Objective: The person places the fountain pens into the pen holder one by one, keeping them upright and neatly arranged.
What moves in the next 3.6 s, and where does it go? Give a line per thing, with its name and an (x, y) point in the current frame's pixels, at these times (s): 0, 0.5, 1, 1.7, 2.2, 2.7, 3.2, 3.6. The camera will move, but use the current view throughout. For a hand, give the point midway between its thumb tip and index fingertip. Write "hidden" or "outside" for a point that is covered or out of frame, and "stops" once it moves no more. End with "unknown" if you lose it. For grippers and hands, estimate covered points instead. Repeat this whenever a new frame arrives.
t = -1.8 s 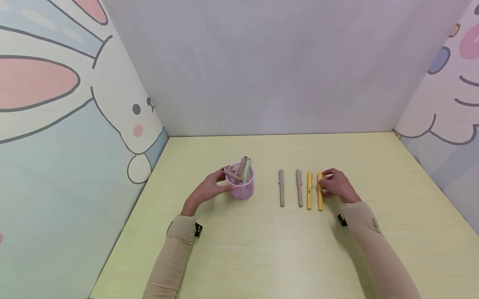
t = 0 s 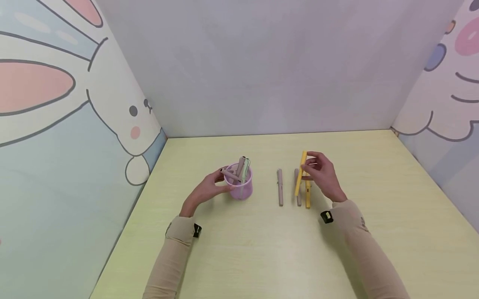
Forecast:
yellow fountain pen: (301, 174) (288, 169) (280, 168) (266, 166) (257, 163) (255, 160) (251, 163) (246, 175)
right hand: (306, 160) (294, 156) (284, 155) (269, 153) (262, 150) (262, 148) (257, 152) (259, 154)

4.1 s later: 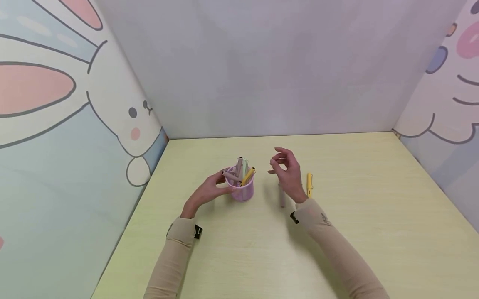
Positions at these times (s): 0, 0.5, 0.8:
right hand: (274, 156) (284, 156) (291, 158)

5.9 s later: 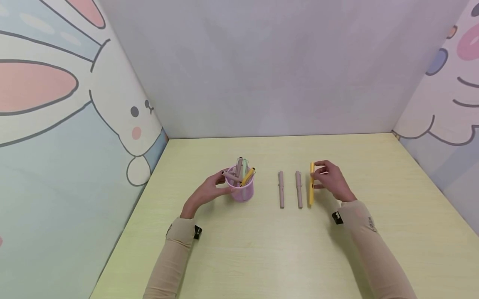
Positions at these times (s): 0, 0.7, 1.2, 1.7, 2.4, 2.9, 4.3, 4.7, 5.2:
yellow fountain pen: (311, 184) (303, 174) (293, 172) (281, 170) (264, 167) (256, 165) (249, 179) stops
right hand: (315, 170) (308, 160) (298, 158) (287, 156) (271, 155) (265, 155) (300, 158) (307, 164) (307, 172)

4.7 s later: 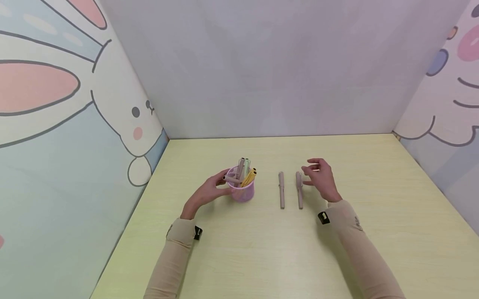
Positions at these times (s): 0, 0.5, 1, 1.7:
right hand: (308, 164) (308, 172) (304, 175) (301, 179)

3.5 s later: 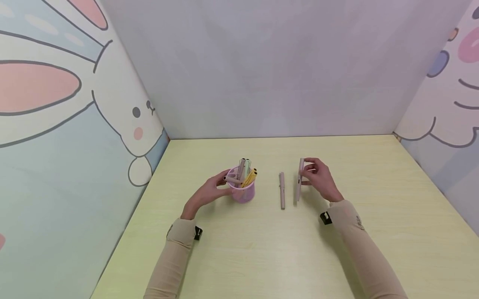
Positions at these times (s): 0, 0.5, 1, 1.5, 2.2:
pinkish-gray fountain pen: (299, 180) (294, 178) (288, 176) (282, 175) (274, 171)
right hand: (304, 166) (299, 165) (292, 163) (286, 162) (279, 158)

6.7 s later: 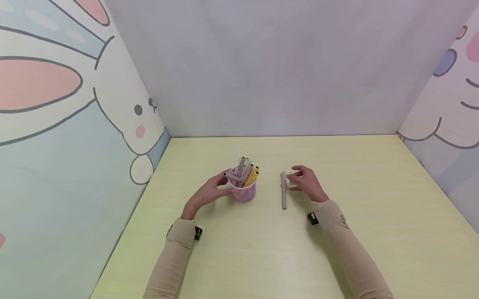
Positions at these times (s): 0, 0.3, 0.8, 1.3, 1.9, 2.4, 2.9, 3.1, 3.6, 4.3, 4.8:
pinkish-gray fountain pen: (284, 190) (284, 190) (284, 190) (285, 190) (285, 192) (284, 193) (285, 193) (285, 190) (286, 185) (281, 176) (276, 173)
right hand: (291, 173) (289, 175) (285, 178) (284, 179) (285, 181) (286, 181) (286, 179) (287, 177) (290, 171) (286, 163) (281, 158)

